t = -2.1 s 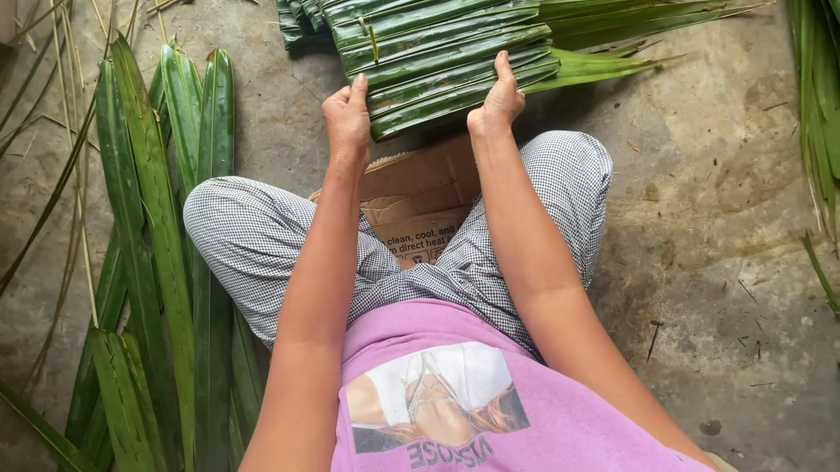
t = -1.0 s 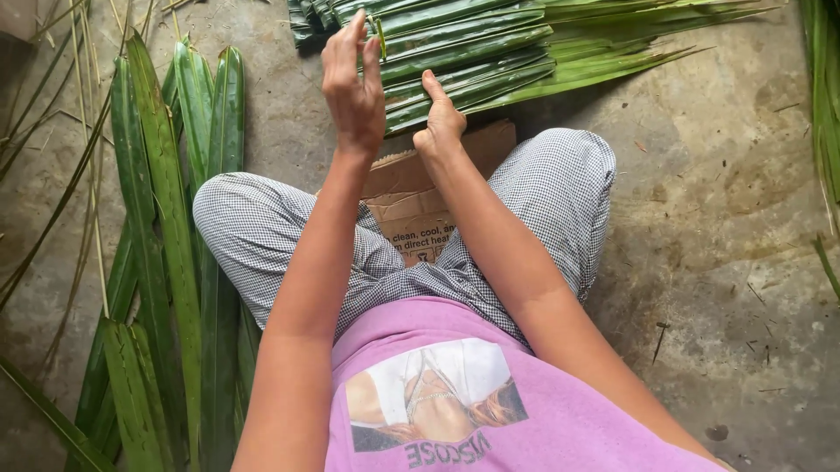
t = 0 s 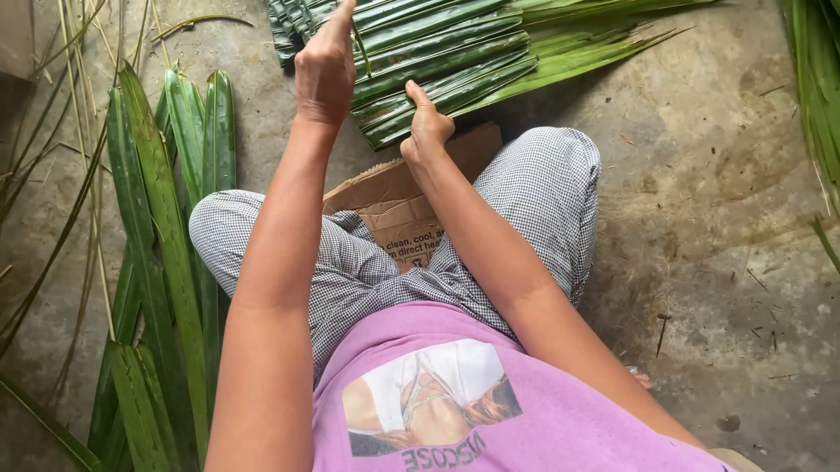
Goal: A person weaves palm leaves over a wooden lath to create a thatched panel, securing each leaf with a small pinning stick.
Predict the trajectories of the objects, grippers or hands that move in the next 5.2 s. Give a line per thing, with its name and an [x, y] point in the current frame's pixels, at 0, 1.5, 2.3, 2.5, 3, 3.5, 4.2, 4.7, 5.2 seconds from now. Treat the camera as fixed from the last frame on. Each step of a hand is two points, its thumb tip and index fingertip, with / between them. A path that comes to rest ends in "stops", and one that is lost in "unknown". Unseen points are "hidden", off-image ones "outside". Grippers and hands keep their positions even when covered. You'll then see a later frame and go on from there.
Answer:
thin pinning stick: [362, 52] hidden [376, 84] [377, 82] [379, 76] [382, 70] stops
left hand: [344, 27]/outside [371, 76]/[379, 76] [371, 91]/[379, 77] [369, 78]/[379, 84] [390, 81]/[378, 87] [370, 101]/[370, 91] [381, 120]/[379, 98] [369, 117]/[380, 114] [377, 109]/[381, 117]
right hand: [405, 83]/[410, 90] [408, 81]/[412, 89] [410, 82]/[417, 84] [408, 82]/[415, 86] [409, 84]/[416, 85] [413, 73]/[420, 75] [416, 68]/[424, 70] [416, 67]/[424, 69] [414, 67]/[420, 84]

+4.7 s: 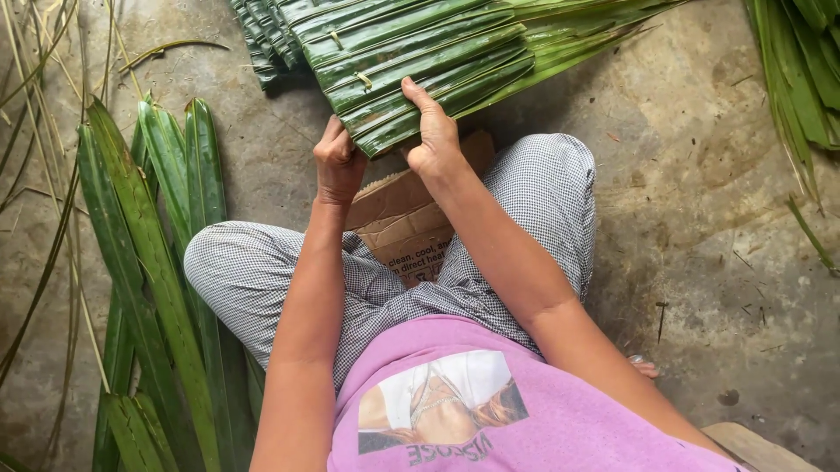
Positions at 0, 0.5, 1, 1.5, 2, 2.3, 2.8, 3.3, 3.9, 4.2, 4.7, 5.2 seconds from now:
woven palm leaf thatch panel: [427, 56] [419, 56] [410, 54] [402, 54] [399, 60] [398, 56] [401, 57] [407, 50] [405, 45] [406, 44] [410, 31] [415, 21]
thin pinning stick: [365, 81] [360, 83] [361, 84] [354, 83] [348, 97] [348, 97] [348, 97] [353, 96] [352, 94] [355, 94] [360, 92] [364, 91]
left hand: [355, 135]/[366, 131] [363, 127]/[367, 135] [375, 129]/[374, 136] [371, 129]/[373, 124] [327, 144]/[329, 128] [341, 118]/[348, 122] [358, 139]/[341, 125] [372, 126]/[366, 134] [375, 129]/[365, 126] [363, 124]/[361, 125] [375, 131]/[361, 130] [391, 133]/[369, 133]
right hand: [399, 83]/[406, 83] [398, 83]/[402, 97] [395, 87]/[415, 120] [389, 87]/[400, 115] [372, 115]/[383, 118] [366, 113]/[384, 117] [367, 114]/[385, 118] [369, 106]/[381, 114] [374, 110]/[381, 116] [375, 104]/[379, 110] [377, 105]/[384, 105] [384, 99]/[394, 102]

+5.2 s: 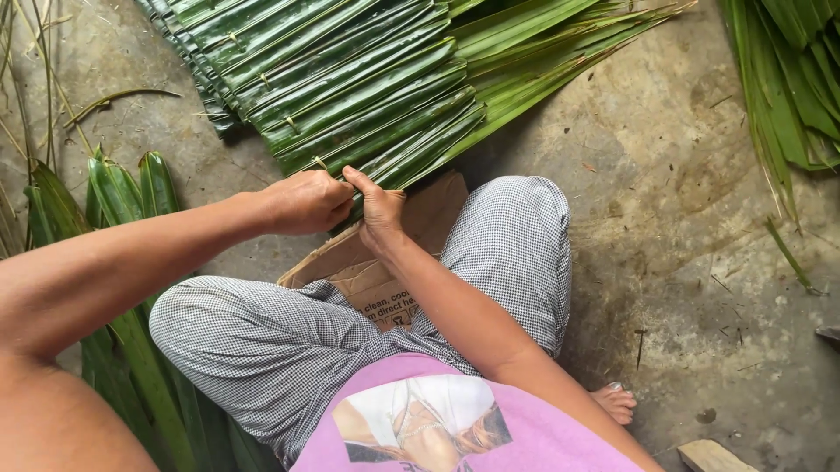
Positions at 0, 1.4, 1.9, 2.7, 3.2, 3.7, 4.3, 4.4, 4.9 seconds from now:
woven palm leaf thatch panel: [370, 85] [372, 91] [371, 93] [383, 109] [374, 113] [376, 110] [372, 99] stops
thin pinning stick: [320, 164] [318, 169] [322, 172] [348, 218] stops
left hand: [352, 207]/[328, 206] [352, 223]/[330, 214] [358, 229]/[341, 224] [295, 225]/[292, 228] [298, 219]/[317, 218] [218, 242]/[237, 235] [118, 277]/[136, 265] [74, 312]/[86, 302] [56, 414]/[54, 410]
right hand: [342, 169]/[355, 166] [343, 170]/[357, 173] [339, 166]/[353, 175] [387, 161]/[391, 174] [387, 165]/[390, 178] [394, 192]/[387, 202] [433, 200]/[432, 194] [432, 201]/[432, 195] [427, 212]/[426, 205]

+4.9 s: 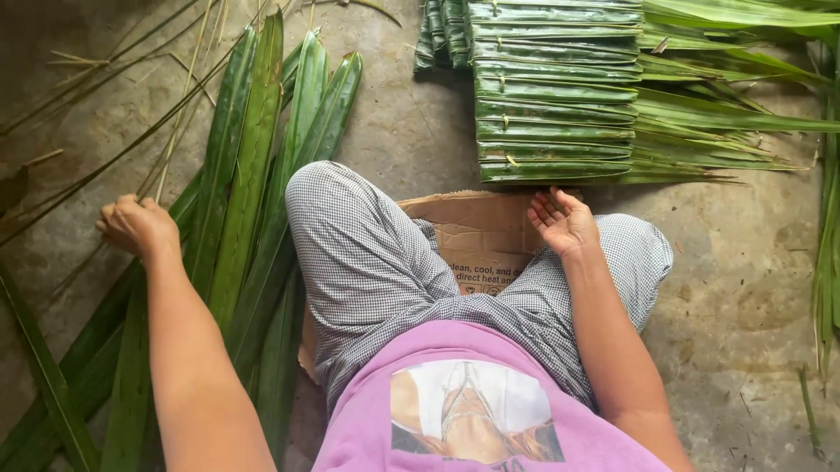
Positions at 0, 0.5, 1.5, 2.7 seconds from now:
left hand: [140, 203]/[138, 200] [147, 212]/[147, 215] [260, 128]/[255, 115] [439, 147]/[438, 149]
right hand: [556, 193]/[554, 189] [563, 196]/[562, 192] [560, 186]/[562, 187] [543, 179]/[538, 180]

